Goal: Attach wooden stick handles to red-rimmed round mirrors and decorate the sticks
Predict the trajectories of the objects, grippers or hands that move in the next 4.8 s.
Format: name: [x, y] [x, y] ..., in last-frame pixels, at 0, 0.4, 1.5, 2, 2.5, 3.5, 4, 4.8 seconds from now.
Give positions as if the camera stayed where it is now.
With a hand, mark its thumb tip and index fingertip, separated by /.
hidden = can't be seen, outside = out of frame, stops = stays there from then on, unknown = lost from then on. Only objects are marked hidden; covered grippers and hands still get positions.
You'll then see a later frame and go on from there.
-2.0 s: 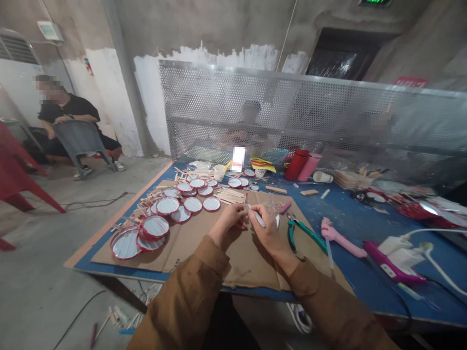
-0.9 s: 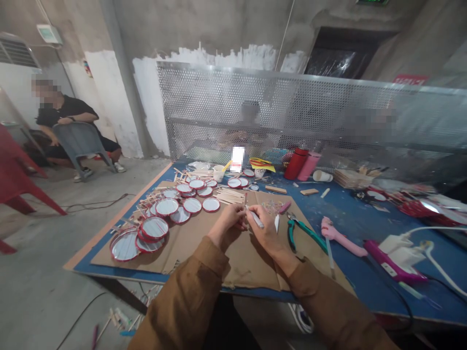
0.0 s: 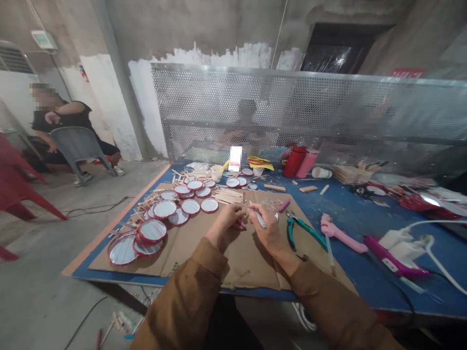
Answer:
white marker pen: [259, 218] [332, 226] hidden [278, 217] [260, 217] stops
right hand: [251, 210]/[248, 210] [314, 210]/[313, 201] unknown

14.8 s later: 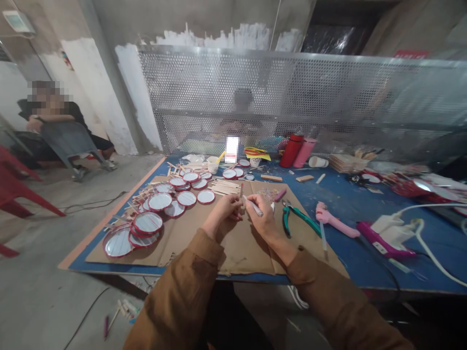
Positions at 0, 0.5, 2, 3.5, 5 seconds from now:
white marker pen: [254, 206] [253, 208] [253, 208] [256, 206] [263, 201]
right hand: [248, 202]/[247, 202] [246, 203]/[245, 204] [246, 203]/[245, 204] [249, 202]/[246, 203] [258, 196]/[256, 199]

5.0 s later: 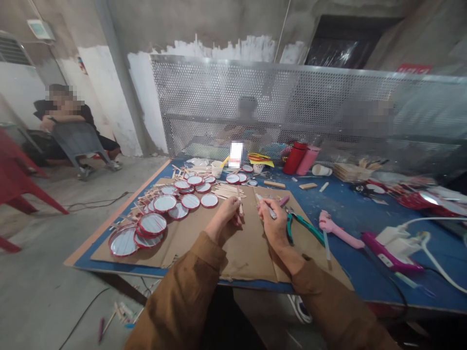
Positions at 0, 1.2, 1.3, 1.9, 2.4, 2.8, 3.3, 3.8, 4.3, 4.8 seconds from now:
white marker pen: [267, 207] [262, 210] [261, 212] stops
left hand: [245, 202]/[244, 209] [247, 213]/[246, 214] stops
right hand: [262, 202]/[260, 205] [255, 206]/[253, 213] [254, 207]/[252, 216] [250, 209]/[249, 217] stops

